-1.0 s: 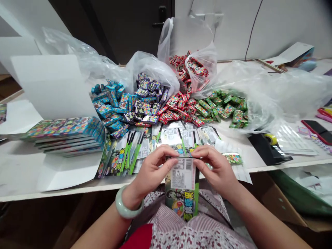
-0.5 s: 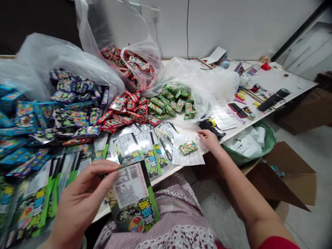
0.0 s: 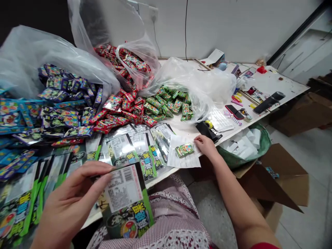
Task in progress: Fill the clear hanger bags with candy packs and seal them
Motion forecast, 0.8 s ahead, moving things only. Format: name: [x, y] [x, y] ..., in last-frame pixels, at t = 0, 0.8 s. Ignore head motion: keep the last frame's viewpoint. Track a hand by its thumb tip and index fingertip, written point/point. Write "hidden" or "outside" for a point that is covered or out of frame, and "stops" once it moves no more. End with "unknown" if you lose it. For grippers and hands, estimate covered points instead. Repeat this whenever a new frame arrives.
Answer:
clear hanger bag with black and green card: [126, 202] [104, 226]
left hand: [108, 175]/[107, 173] [104, 182]/[107, 183]
right hand: [196, 141]/[195, 141] [104, 176]/[110, 178]

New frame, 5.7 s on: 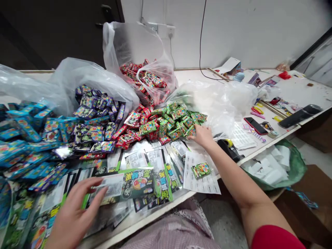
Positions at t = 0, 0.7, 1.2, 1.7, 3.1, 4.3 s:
clear hanger bag with black and green card: [126, 185] [136, 205] [128, 201] [131, 190] [118, 192] [95, 187]
green candy pack: hidden [148, 184] [137, 181] [160, 158] [144, 181] hidden
left hand: [104, 191]/[102, 183] [136, 189]/[147, 178] [132, 187]/[132, 179] [138, 202]/[132, 168] [121, 215]/[118, 174] [108, 200]/[87, 171]
right hand: [188, 138]/[193, 129] [159, 183]/[152, 184] [149, 172]/[145, 161] [159, 172]/[157, 149] [152, 190]/[130, 174] [127, 126]/[130, 124]

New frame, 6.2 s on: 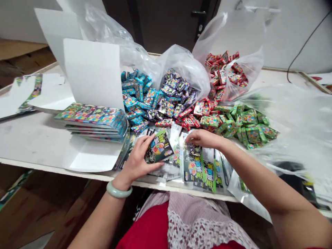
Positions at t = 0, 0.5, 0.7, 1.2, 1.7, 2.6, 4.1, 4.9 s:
clear hanger bag with black and green card: [157, 148] [168, 153] [173, 152] [171, 156] [170, 153] [176, 152] [163, 151] [177, 152]
purple candy pack: [195, 149] [203, 141] [199, 150] [190, 153] [194, 145] [189, 147] hidden hidden
left hand: [161, 162]/[155, 136] [169, 165]/[168, 139] [171, 167]/[171, 139] [172, 172]/[172, 143] [171, 170]/[170, 141] [176, 168]/[173, 139] [164, 164]/[161, 138] [174, 166]/[176, 138]
right hand: [191, 142]/[188, 145] [204, 151]/[202, 135] [206, 161]/[195, 143] [197, 162]/[183, 147] [201, 157]/[188, 140] [192, 158]/[187, 138] [202, 140]/[204, 137] [202, 156]/[198, 134]

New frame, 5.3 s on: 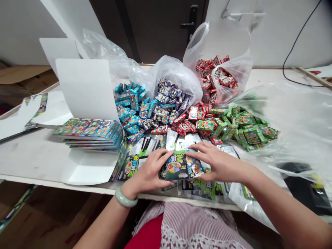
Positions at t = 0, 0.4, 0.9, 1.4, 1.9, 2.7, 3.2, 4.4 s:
clear hanger bag with black and green card: [173, 166] [174, 160] [186, 176] [185, 192] [181, 184] [181, 185] [178, 189] [190, 180]
blue candy pack: [193, 164] [186, 156] [191, 151] hidden hidden hidden hidden hidden
left hand: [172, 183]/[174, 151] [174, 175]/[172, 147] [182, 162]/[179, 150] [183, 180]/[182, 163] [175, 172]/[175, 160] [180, 161]/[179, 161] [176, 172]/[177, 169] [182, 159]/[181, 157]
right hand: [201, 175]/[186, 156] [191, 169]/[185, 148] [196, 159]/[191, 149] [193, 174]/[187, 170] [195, 170]/[196, 162] [188, 165]/[190, 165] [190, 174]/[186, 171] [268, 177]/[263, 174]

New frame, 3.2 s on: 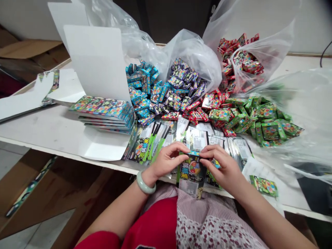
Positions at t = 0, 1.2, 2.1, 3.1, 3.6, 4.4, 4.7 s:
clear hanger bag with black and green card: [191, 174] [205, 167] [206, 174] [166, 139] [92, 106] [97, 102] [97, 102]
left hand: [189, 158]/[189, 155] [194, 146]/[193, 144] [203, 152]/[203, 154] [145, 161]/[149, 146] [92, 120]/[102, 108] [192, 173]/[196, 157] [190, 163]/[192, 153]
right hand: [203, 160]/[200, 158] [279, 173]/[274, 169] [208, 150]/[210, 153] [211, 142]/[205, 142] [193, 159]/[192, 162] [195, 152]/[195, 136] [211, 144]/[214, 134]

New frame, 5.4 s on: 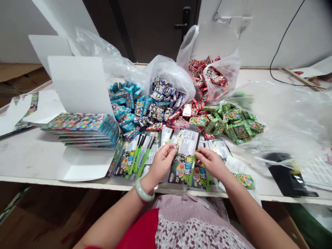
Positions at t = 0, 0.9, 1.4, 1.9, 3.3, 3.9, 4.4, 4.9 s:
clear hanger bag with black and green card: [184, 157] [187, 145] [181, 152] [186, 160] [186, 182] [184, 184] [185, 180] [184, 176]
left hand: [175, 150]/[177, 147] [178, 150]/[183, 145] [177, 141]/[180, 143] [179, 154]/[178, 146] [181, 156]/[183, 150] [180, 159]/[180, 162] [183, 156]/[185, 155] [181, 150]/[181, 149]
right hand: [197, 152]/[197, 154] [193, 145]/[187, 148] [185, 157]/[187, 153] [189, 167]/[190, 162] [201, 161]/[199, 157] [196, 165]/[195, 164] [199, 159]/[197, 156] [250, 163]/[246, 162]

